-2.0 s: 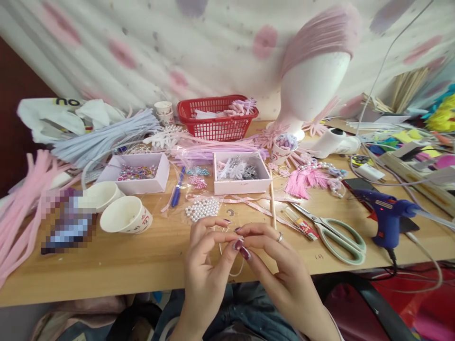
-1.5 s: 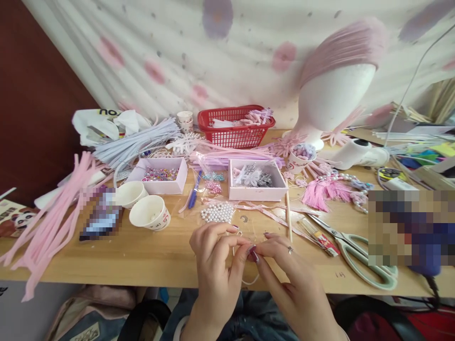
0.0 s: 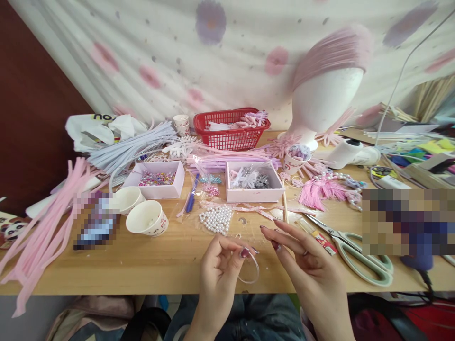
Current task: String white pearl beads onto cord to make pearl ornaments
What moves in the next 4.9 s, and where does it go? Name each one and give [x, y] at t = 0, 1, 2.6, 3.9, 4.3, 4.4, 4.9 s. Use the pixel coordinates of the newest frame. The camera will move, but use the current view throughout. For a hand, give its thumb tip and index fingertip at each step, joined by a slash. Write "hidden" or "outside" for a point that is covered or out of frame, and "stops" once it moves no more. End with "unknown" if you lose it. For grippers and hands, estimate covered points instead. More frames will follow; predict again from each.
thin white cord: [255, 274] [257, 275] [249, 260] [245, 253] [243, 256] [244, 258] [249, 259]
left hand: [243, 244]/[241, 256] [256, 244]/[263, 245] [239, 227]/[237, 224] [213, 240]/[223, 239] [140, 219]/[142, 231] [145, 221]/[146, 226] [146, 225]/[145, 222]
right hand: [276, 244]/[276, 221] [275, 262]/[275, 223] [349, 241]/[346, 235] unknown

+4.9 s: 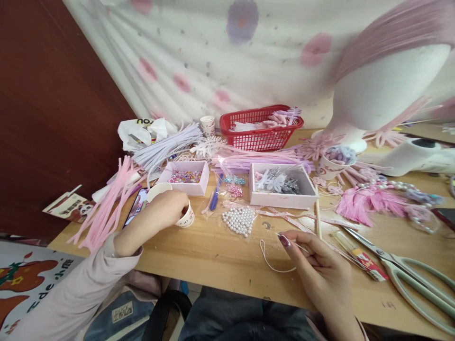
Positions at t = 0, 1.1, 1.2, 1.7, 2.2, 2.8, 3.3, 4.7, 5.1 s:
thin white cord: [274, 267] [256, 250] [268, 263] [267, 262] [268, 262] [269, 264] [271, 263] [258, 254] [267, 260]
large white pearl bead: hidden [233, 233] [232, 233] [234, 236] [238, 238] [239, 242] [242, 245] [248, 248] [253, 255]
left hand: [176, 218]/[176, 216] [232, 228]/[240, 234] [231, 229]/[239, 233] [228, 229]/[238, 236] [232, 232]/[244, 235] [234, 234]/[247, 238] [241, 237]/[250, 241] [247, 242]/[255, 244] [254, 250]/[261, 250]
right hand: [284, 239]/[282, 242] [255, 258]/[255, 264] [253, 256]/[251, 262] [249, 253]/[246, 259] [251, 257]/[247, 259] [253, 256]/[247, 263] [253, 254]/[250, 264] [261, 261]/[253, 257] [265, 262]/[255, 267]

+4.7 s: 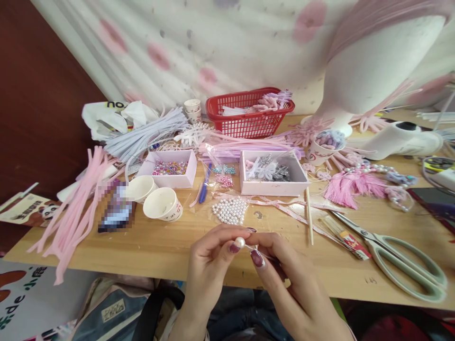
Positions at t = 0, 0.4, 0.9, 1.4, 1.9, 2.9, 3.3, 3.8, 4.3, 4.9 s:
thin white cord: [251, 248] [261, 253] [264, 255] [254, 247] [271, 271] [296, 244] [281, 297] [277, 283] [285, 277] [282, 274]
large white pearl bead: [240, 242] [245, 250] [251, 244] [258, 238] [264, 231] [283, 274] [262, 258] [268, 243] [276, 241] hidden
left hand: [239, 236]/[247, 237] [247, 244]/[254, 243] [243, 242]/[253, 245] [240, 242]/[250, 245] [257, 215]/[262, 223] [317, 242]/[307, 254] [294, 240]/[295, 252] [221, 185]/[234, 181] [224, 157]/[223, 152] [226, 174]/[227, 169]
right hand: [254, 254]/[245, 251] [258, 256]/[248, 263] [254, 252]/[243, 258] [254, 250]/[246, 260] [272, 232]/[263, 241] [319, 251]/[298, 226] [304, 259]/[295, 263] [293, 240]/[283, 250] [286, 230]/[273, 240] [275, 232]/[262, 240]

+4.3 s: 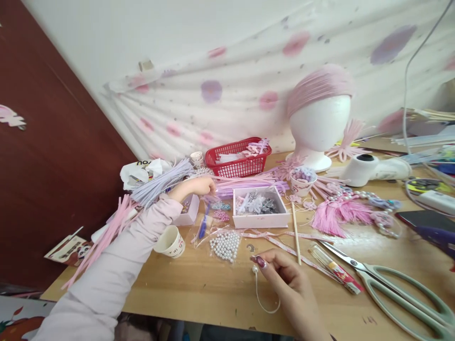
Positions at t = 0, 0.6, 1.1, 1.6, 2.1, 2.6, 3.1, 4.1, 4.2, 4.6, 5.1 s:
thin white cord: [262, 306] [263, 305] [263, 305] [262, 305] [262, 303] [263, 303] [253, 296] [253, 293] [253, 292] [266, 291] [268, 288]
large white pearl bead: [255, 270] hidden hidden hidden hidden hidden hidden [247, 263] stops
left hand: [219, 196]/[220, 192] [224, 211]/[225, 206] [219, 210]/[221, 204] [218, 212]/[220, 206] [212, 199]/[215, 203] [227, 247]/[233, 270] [232, 263]/[236, 262] [243, 267]/[248, 276] [242, 266]/[246, 278] [233, 259]/[238, 265] [234, 260]/[237, 269]
right hand: [259, 258]/[255, 270] [253, 260]/[249, 272] [252, 262]/[251, 275] [253, 262]/[250, 273] [253, 261]/[249, 272] [260, 256]/[251, 270] [246, 270]/[244, 273] [240, 272]/[248, 287] [241, 272]/[246, 283] [248, 279]/[239, 276] [247, 277]/[238, 272]

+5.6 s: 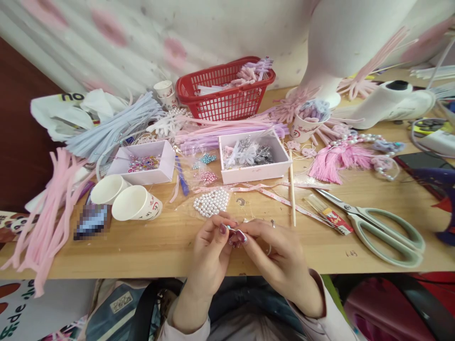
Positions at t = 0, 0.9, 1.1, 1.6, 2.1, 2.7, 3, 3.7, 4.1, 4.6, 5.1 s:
thin white cord: [269, 249] [271, 252] [270, 252] [271, 252] [271, 251] [271, 250] [270, 250] [265, 254] [254, 271] [263, 286] [259, 280]
left hand: [228, 224]/[230, 228] [227, 225]/[229, 228] [228, 226]/[229, 229] [230, 226]/[231, 228] [230, 225]/[231, 228] [229, 225]/[230, 226] [236, 228]/[236, 228] [232, 230]/[236, 246] [232, 230]/[236, 245] [258, 233]/[262, 245] [249, 234]/[257, 243]
right hand: [243, 236]/[231, 234] [241, 238]/[229, 238] [242, 238]/[230, 240] [244, 238]/[232, 236] [244, 236]/[232, 233] [244, 237]/[235, 234] [243, 238]/[234, 238] [239, 245]/[229, 247] [244, 246]/[240, 252] [266, 242]/[260, 247] [263, 239]/[262, 245]

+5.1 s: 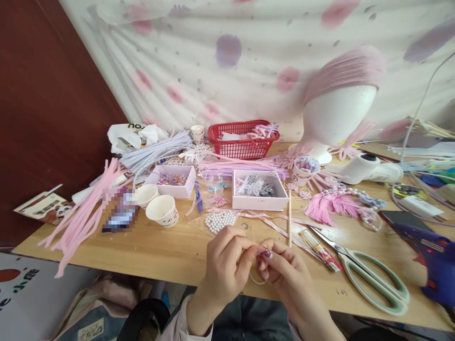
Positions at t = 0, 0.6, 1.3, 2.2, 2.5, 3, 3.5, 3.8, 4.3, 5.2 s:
thin white cord: [257, 281] [255, 277] [258, 283] [259, 285] [258, 284] [262, 283] [266, 274] [279, 248] [254, 192] [220, 197]
large white pearl bead: hidden hidden hidden hidden hidden hidden hidden [262, 232] [281, 228] [262, 222]
left hand: [252, 243]/[257, 252] [253, 242]/[256, 249] [238, 242]/[245, 254] [244, 241]/[242, 250] [244, 239]/[241, 248] [246, 239]/[242, 253] [249, 227]/[248, 239] [252, 206]/[254, 215] [226, 158]/[220, 171] [177, 166]/[170, 176]
right hand: [262, 248]/[261, 258] [260, 249]/[259, 262] [247, 250]/[245, 259] [250, 249]/[245, 257] [250, 247]/[247, 256] [252, 244]/[247, 254] [258, 229]/[253, 245] [269, 207]/[261, 222] [280, 213]/[282, 220] [253, 227]/[255, 223]

